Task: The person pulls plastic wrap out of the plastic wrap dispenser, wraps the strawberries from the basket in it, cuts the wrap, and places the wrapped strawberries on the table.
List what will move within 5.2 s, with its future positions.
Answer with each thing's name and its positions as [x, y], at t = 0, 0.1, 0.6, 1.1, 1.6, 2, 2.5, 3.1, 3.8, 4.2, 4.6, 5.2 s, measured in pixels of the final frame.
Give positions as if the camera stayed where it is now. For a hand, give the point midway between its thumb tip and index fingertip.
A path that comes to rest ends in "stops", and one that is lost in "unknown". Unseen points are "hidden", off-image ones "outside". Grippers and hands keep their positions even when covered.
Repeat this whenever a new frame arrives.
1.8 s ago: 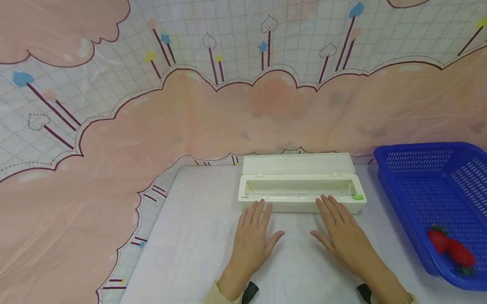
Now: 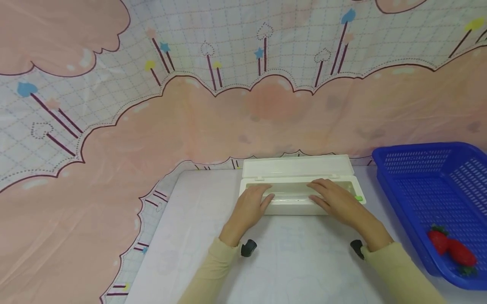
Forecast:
clear plastic wrap sheet: [294, 199] [294, 199] [293, 199] [293, 197] [292, 196] [293, 195] [292, 192] [290, 192] [293, 191] stops
left hand: [267, 190] [268, 191] [268, 196] [267, 195] [269, 193] [270, 193] [265, 189] [259, 189] [253, 187] [251, 186] stops
right hand: [304, 190] [304, 190] [305, 193] [305, 194] [304, 195] [305, 193] [306, 187] [310, 191] [324, 190] [324, 189] [327, 189] [329, 183]

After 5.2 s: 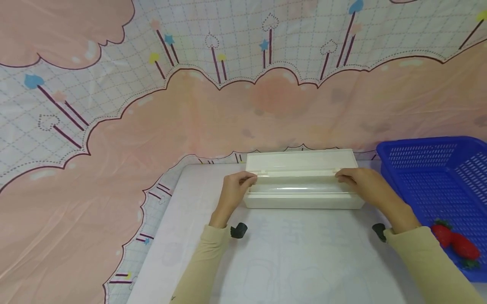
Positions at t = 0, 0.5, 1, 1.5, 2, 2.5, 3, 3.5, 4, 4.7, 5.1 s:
clear plastic wrap sheet: [298, 183] [299, 181] [301, 178] [302, 176] [302, 174] [303, 173] [303, 172] [303, 171] [303, 168] [303, 164] [303, 162]
left hand: [252, 178] [250, 174] [250, 171] [250, 169] [249, 165] [248, 164] [247, 161] [244, 158] [241, 154] [237, 147] [235, 144]
right hand: [333, 178] [335, 174] [338, 170] [340, 167] [344, 163] [345, 162] [346, 161] [349, 156] [351, 153] [358, 144] [362, 138]

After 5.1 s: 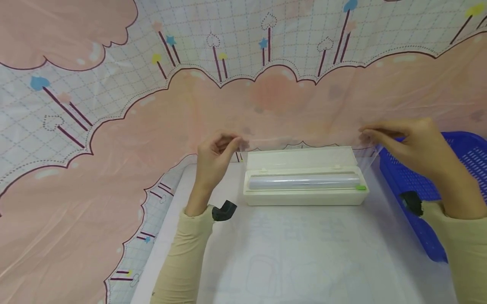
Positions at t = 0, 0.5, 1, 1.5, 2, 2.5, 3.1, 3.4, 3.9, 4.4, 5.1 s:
clear plastic wrap sheet: [304, 156] [304, 153] [304, 150] [305, 147] [305, 145] [306, 155] [307, 170] [307, 181] [307, 196] [306, 210] [305, 224]
left hand: [237, 141] [233, 136] [231, 131] [227, 127] [224, 126] [221, 135] [226, 156] [229, 165] [235, 180] [240, 196] [244, 217]
right hand: [360, 132] [364, 126] [368, 119] [371, 113] [375, 110] [376, 125] [377, 147] [372, 169] [365, 189] [356, 210] [348, 233]

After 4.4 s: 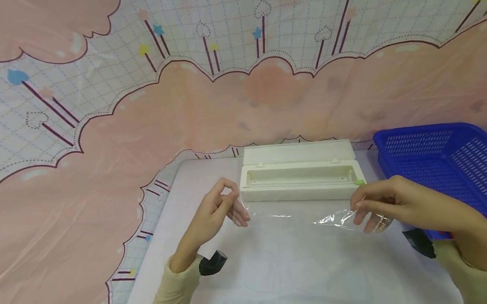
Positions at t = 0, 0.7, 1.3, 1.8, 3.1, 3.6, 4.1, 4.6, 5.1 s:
clear plastic wrap sheet: [301, 209] [300, 222] [298, 232] [300, 229] [302, 241] [304, 247] stops
left hand: [234, 195] [238, 215] [244, 232] [248, 243] [248, 264] [255, 265] [260, 267] stops
right hand: [352, 209] [343, 232] [337, 249] [335, 254] [339, 267] [336, 263] [338, 267] [338, 265] [342, 265]

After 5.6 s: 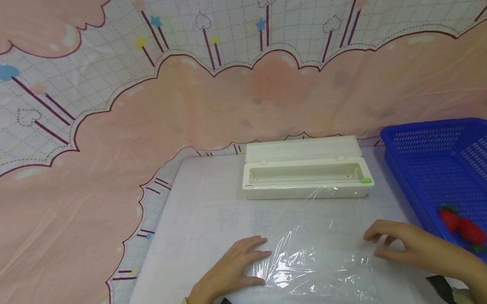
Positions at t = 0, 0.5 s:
right hand: [364, 249] [394, 230]

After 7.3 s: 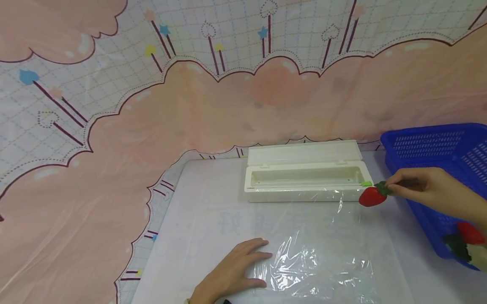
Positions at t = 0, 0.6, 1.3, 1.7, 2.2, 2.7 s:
red strawberry with green leaves: [373, 196] [345, 211] [317, 238] [306, 246] [299, 255] [303, 255]
right hand: [384, 190] [354, 205] [322, 230] [312, 238] [305, 248] [310, 252]

